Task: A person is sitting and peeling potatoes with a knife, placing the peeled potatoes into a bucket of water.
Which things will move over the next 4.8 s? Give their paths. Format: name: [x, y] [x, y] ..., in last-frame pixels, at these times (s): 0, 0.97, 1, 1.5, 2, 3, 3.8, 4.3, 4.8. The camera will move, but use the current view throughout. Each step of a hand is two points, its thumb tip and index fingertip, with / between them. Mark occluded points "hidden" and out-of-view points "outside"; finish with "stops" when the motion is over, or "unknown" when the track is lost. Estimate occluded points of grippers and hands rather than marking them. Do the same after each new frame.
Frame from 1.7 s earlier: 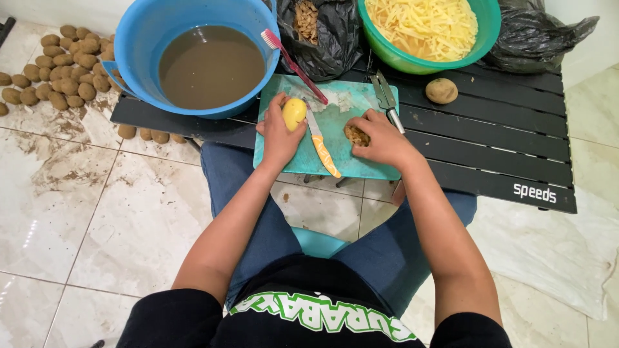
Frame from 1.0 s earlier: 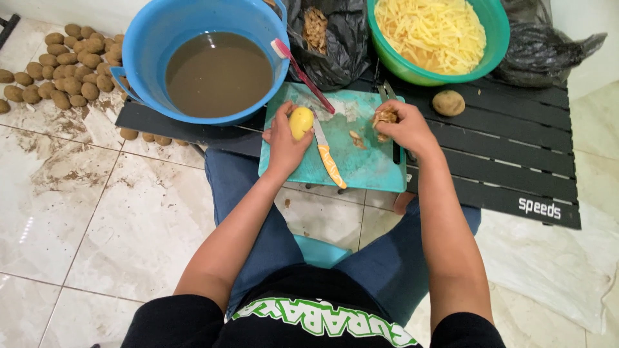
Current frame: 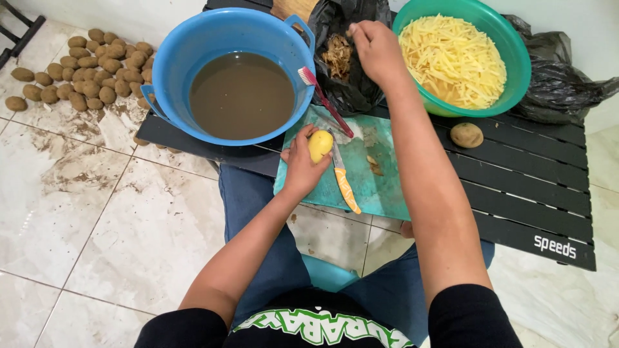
potato peel scrap: [374, 165] [374, 173] [374, 172] [372, 167] [405, 154] hidden hidden hidden hidden
right hand: [352, 29]/[356, 45] [375, 176]/[368, 164] [375, 178]/[369, 165] [376, 171]/[376, 170] [397, 163]/[397, 156] [382, 130]/[378, 126] [390, 165]/[401, 158] [388, 164]/[394, 158] [398, 144]/[412, 140]

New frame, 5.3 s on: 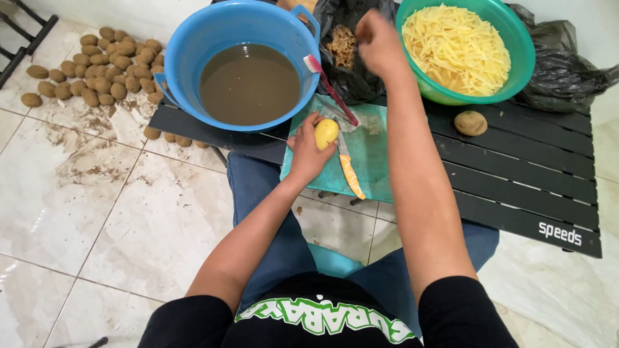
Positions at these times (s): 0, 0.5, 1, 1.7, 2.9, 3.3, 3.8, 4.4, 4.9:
peeled yellow potato: [326, 133] [324, 132] [324, 133] [370, 158] [364, 162] stops
knife with orange handle: [345, 161] [345, 161] [358, 168] [399, 176] [392, 177] [391, 175] [388, 173] [378, 161] [394, 202]
left hand: [335, 142]/[319, 115] [334, 143]/[316, 113] [335, 143]/[315, 115] [364, 172]/[383, 168] [368, 183]/[362, 146] stops
right hand: [365, 44]/[359, 34] [352, 125]/[356, 113] [361, 188]/[371, 178] [409, 194]/[405, 188] [402, 194]/[400, 182] [399, 191]/[396, 180] [395, 186]/[389, 179] [386, 170]/[381, 168] [403, 216]/[397, 209]

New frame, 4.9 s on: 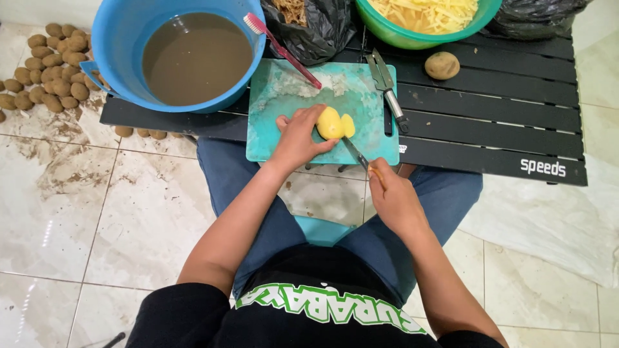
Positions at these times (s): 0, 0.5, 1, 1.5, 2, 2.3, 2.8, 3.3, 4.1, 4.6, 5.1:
knife with orange handle: [365, 163] [369, 149] [348, 135] [344, 131] [338, 123] [347, 137] [359, 162] [367, 155] [346, 111] [333, 110] [347, 135]
right hand: [371, 176]/[367, 170] [374, 165]/[370, 152] [352, 147]/[349, 138] [349, 138]/[345, 131] [343, 131]/[340, 126] [350, 147]/[348, 141] [363, 175]/[362, 165] [370, 164]/[368, 155] [347, 113]/[345, 110] [342, 112]/[336, 111] [355, 145]/[351, 139]

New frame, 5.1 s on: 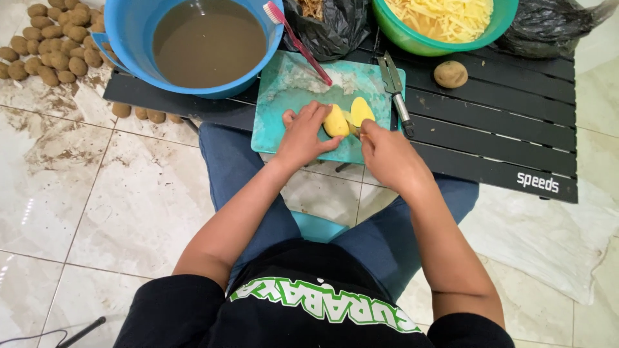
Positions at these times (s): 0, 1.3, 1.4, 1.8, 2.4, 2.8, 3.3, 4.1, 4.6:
knife with orange handle: [357, 131] [348, 119] [348, 120] [351, 119] [347, 120] [347, 119] [344, 116] [347, 130] [345, 132]
right hand: [364, 142]/[360, 137] [355, 131]/[350, 123] [354, 133]/[350, 125] [357, 134]/[354, 126] [351, 133]/[347, 131] [351, 128]/[347, 126] [348, 130]/[346, 118] [349, 148]/[349, 132] [346, 151]/[345, 136]

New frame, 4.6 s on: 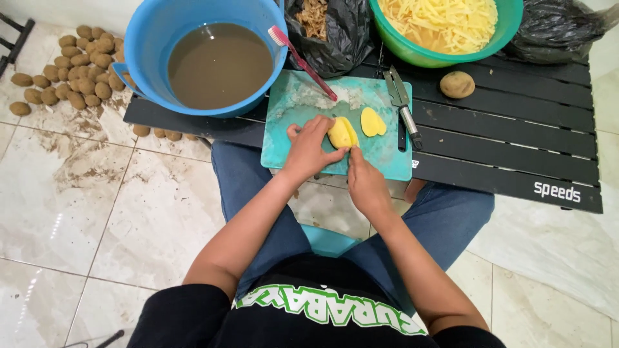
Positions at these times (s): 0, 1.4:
knife with orange handle: [350, 146] [385, 143]
potato slice: [350, 131] [366, 118]
left hand: [345, 151]/[332, 126] [354, 155]/[352, 116]
right hand: [351, 165]/[350, 150] [388, 162]/[389, 149]

